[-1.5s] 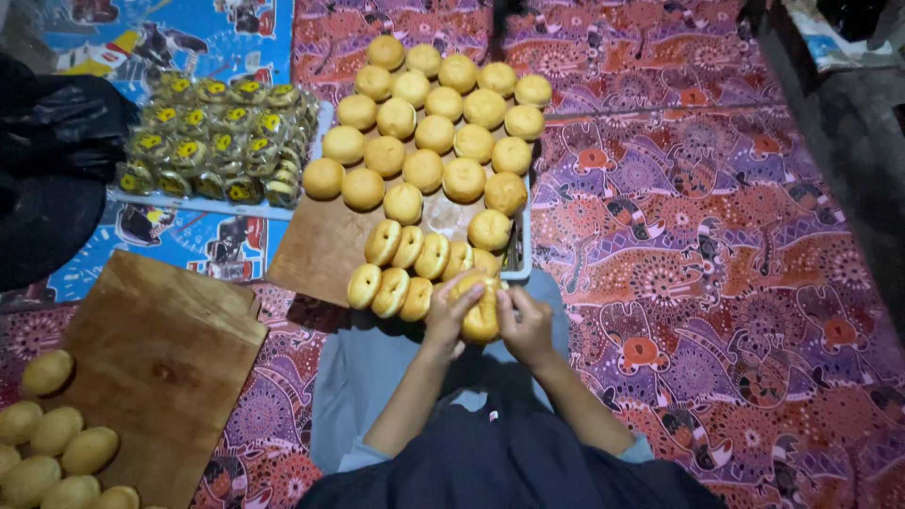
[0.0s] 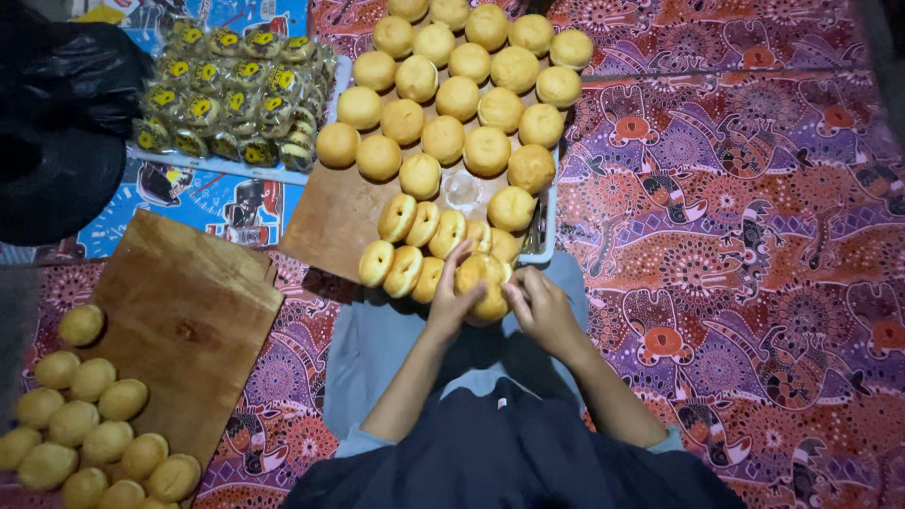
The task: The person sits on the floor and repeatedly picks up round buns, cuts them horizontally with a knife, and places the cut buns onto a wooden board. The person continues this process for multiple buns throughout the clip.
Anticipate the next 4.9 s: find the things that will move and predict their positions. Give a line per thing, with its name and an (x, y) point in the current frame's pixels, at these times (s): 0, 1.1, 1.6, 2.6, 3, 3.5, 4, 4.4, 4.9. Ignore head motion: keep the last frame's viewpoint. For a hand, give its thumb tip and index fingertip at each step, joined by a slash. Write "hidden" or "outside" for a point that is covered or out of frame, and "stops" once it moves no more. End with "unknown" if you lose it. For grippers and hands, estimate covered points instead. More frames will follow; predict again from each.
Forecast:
small metal knife: hidden (586, 231) (542, 245) hidden hidden hidden (530, 234) (632, 253) (592, 254)
round golden bun: (481, 280) (494, 183) stops
round golden bun: (420, 174) (436, 176) (454, 177) (444, 265) (463, 288) (477, 280) (499, 232) (470, 185) (462, 172)
left hand: (491, 282)/(472, 238) (444, 157)/(426, 150) (456, 175)/(430, 151) (443, 246)/(440, 235) (467, 263)/(468, 252) (466, 256)/(469, 246) (508, 266)/(494, 204) (465, 209)/(469, 171) (391, 150)/(368, 146)
right hand: (508, 286)/(513, 282) (578, 227)/(578, 219) (549, 252)/(550, 247) (474, 251)/(484, 263) (477, 269)/(485, 282) (484, 258)/(487, 264) (543, 217)/(543, 223) (663, 239)/(647, 251) (594, 267)/(607, 262)

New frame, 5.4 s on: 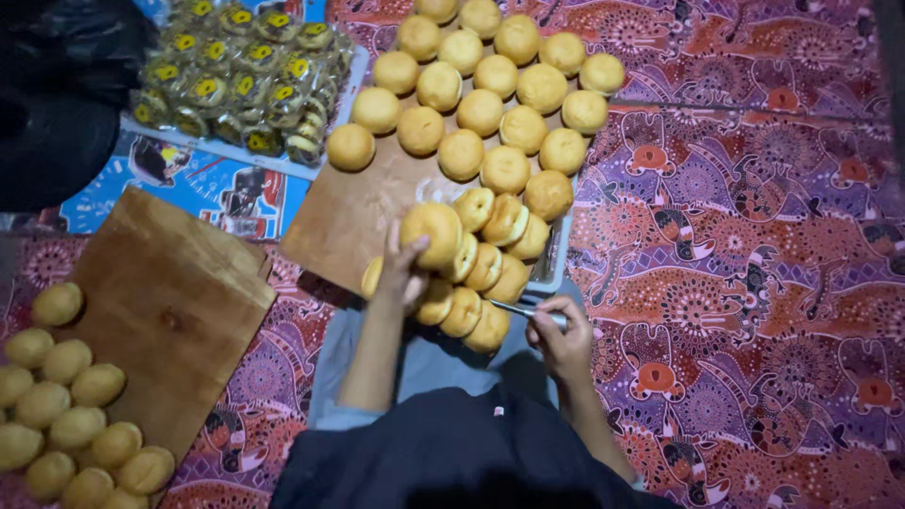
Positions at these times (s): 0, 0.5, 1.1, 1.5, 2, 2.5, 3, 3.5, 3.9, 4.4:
small metal knife: (526, 312) (498, 338) (501, 333) (503, 331) (554, 333) (602, 334) (647, 336) (649, 322) (591, 306) (501, 305)
round golden bun: (431, 235) (441, 316) (457, 319) (451, 321) (457, 331) (465, 315) (441, 205) (448, 195) stops
round golden bun: (351, 147) (351, 147) (351, 147) (351, 147) (351, 147) (351, 147) (351, 147) (347, 152) (391, 160) (452, 286)
left hand: (427, 242)/(400, 207) (430, 305)/(433, 275) (464, 307)/(469, 291) (454, 301)/(456, 285) (464, 311)/(470, 293) (479, 321)/(448, 269) (448, 231)/(439, 183) (344, 144)/(326, 135) (401, 177)/(371, 159) (439, 267)/(444, 246)
right hand: (539, 312)/(540, 309) (507, 338)/(515, 344) (486, 319)/(489, 329) (517, 316)/(510, 316) (484, 312)/(484, 326) (495, 291)/(496, 303) (677, 333)/(660, 335) (677, 321)/(660, 322) (616, 297)/(601, 305) (507, 295)/(514, 302)

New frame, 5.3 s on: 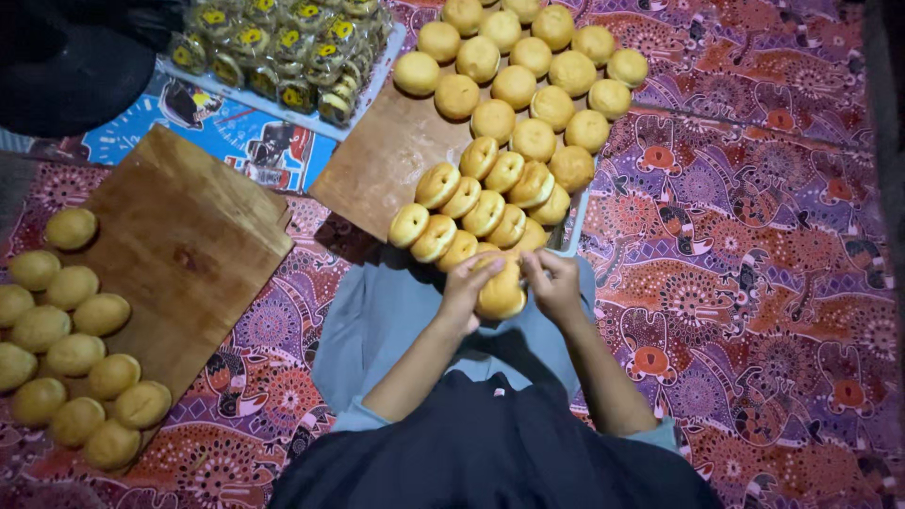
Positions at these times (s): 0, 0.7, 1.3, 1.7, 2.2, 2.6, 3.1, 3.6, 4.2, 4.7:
small metal knife: hidden hidden (611, 210) (724, 318) (689, 298) (601, 267) (545, 293) hidden hidden hidden
round golden bun: (496, 283) (481, 267) (481, 148) (471, 151) (468, 143) stops
round golden bun: (571, 167) (571, 167) (571, 167) (571, 167) (593, 181) (549, 230) (507, 263) (519, 274) (511, 276) (500, 270)
left hand: (502, 265)/(507, 256) (483, 249)/(486, 241) (474, 186)/(469, 139) (464, 182)/(457, 141) (586, 196)/(584, 165) (535, 218)/(535, 201) (505, 273)/(510, 243) (524, 280)/(526, 255) (518, 273)/(520, 258) (507, 261)/(507, 251)
right hand: (525, 254)/(524, 268) (502, 243)/(503, 250) (639, 205)/(629, 209) (758, 321)/(739, 321) (719, 295)/(706, 295) (608, 272)/(614, 266) (551, 295)/(563, 302) (546, 280)/(555, 297) (544, 263)/(542, 278) (527, 251)/(525, 262)

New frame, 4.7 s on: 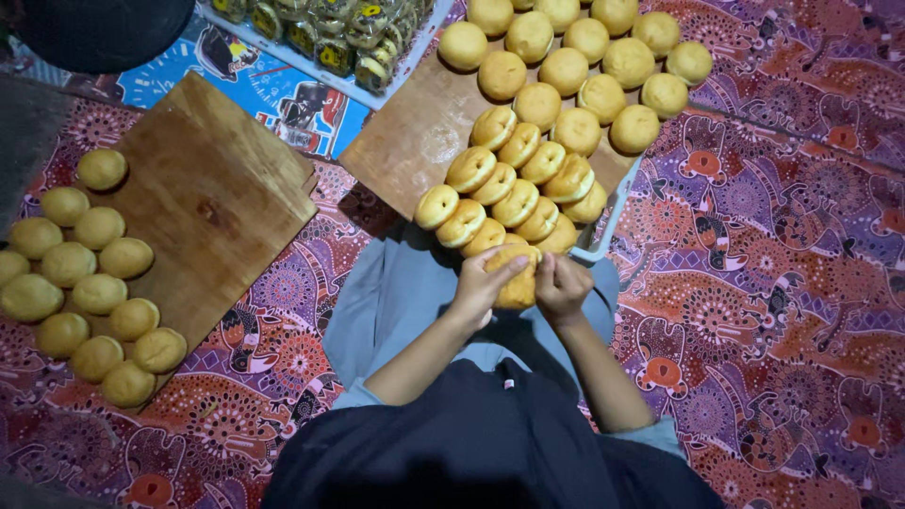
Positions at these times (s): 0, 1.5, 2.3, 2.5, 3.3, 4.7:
small metal knife: hidden (612, 282) (653, 301) (654, 297) (571, 291) hidden
round golden bun: (515, 273) (422, 184) (416, 187) stops
round golden bun: (575, 131) (575, 131) (575, 131) (590, 137) (513, 273) (503, 275)
left hand: (523, 262)/(525, 250) (420, 212)/(426, 162) (539, 134)/(529, 116) (580, 151)/(575, 113) (496, 270)/(493, 234) (499, 259)/(503, 252)
right hand: (545, 254)/(543, 264) (655, 278)/(642, 283) (675, 298)/(661, 302) (679, 296)/(664, 300) (580, 293)/(586, 289) (524, 255)/(528, 271)

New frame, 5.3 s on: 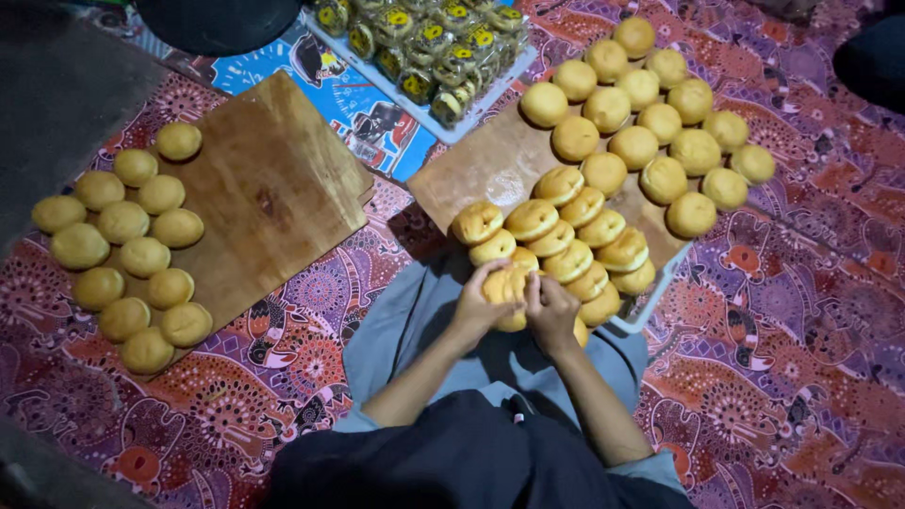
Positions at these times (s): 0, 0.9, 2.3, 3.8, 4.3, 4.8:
small metal knife: hidden (623, 300) (567, 285) hidden (501, 214) (664, 291)
round golden bun: (506, 288) (457, 188) (444, 190) stops
round golden bun: (544, 103) (544, 103) (522, 254) (505, 286) (453, 199) (429, 169)
left hand: (525, 304)/(512, 268) (454, 213)/(467, 174) (502, 238)/(507, 218) (495, 264)/(499, 252) (457, 235)/(452, 175) (415, 188)/(425, 153)
right hand: (530, 273)/(532, 286) (651, 285)/(636, 301) (582, 292)/(588, 289) (528, 266)/(533, 282) (523, 193)/(522, 204) (695, 282)/(676, 295)

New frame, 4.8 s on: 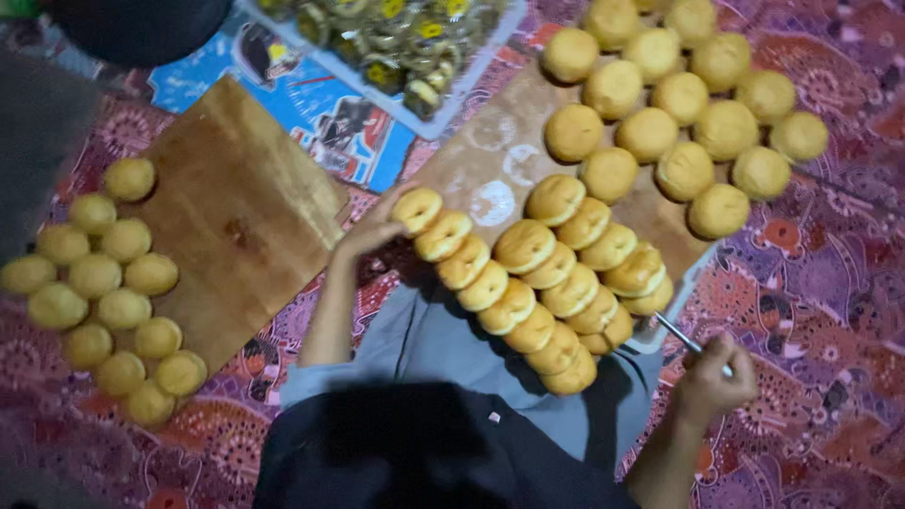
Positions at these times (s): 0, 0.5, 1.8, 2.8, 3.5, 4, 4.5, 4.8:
small metal knife: (689, 342) (696, 384) hidden hidden (722, 376) (633, 343) (541, 324) (535, 323)
round golden bun: (574, 133) (569, 136) (535, 465) (527, 375) (511, 218) (473, 232) stops
left hand: (405, 226)/(413, 183) (561, 144)/(540, 114) (542, 405)/(550, 374) (526, 385)/(532, 309) (492, 229)/(509, 183) (194, 340)/(189, 339) (141, 390)/(138, 410) (138, 385)/(135, 406)
right hand: (726, 336)/(703, 347) (737, 387)/(711, 393) (576, 420)/(574, 426) (554, 330)/(554, 342) (772, 380)/(737, 391) (671, 341)/(651, 356) (570, 310)/(562, 322) (562, 309)/(560, 317)

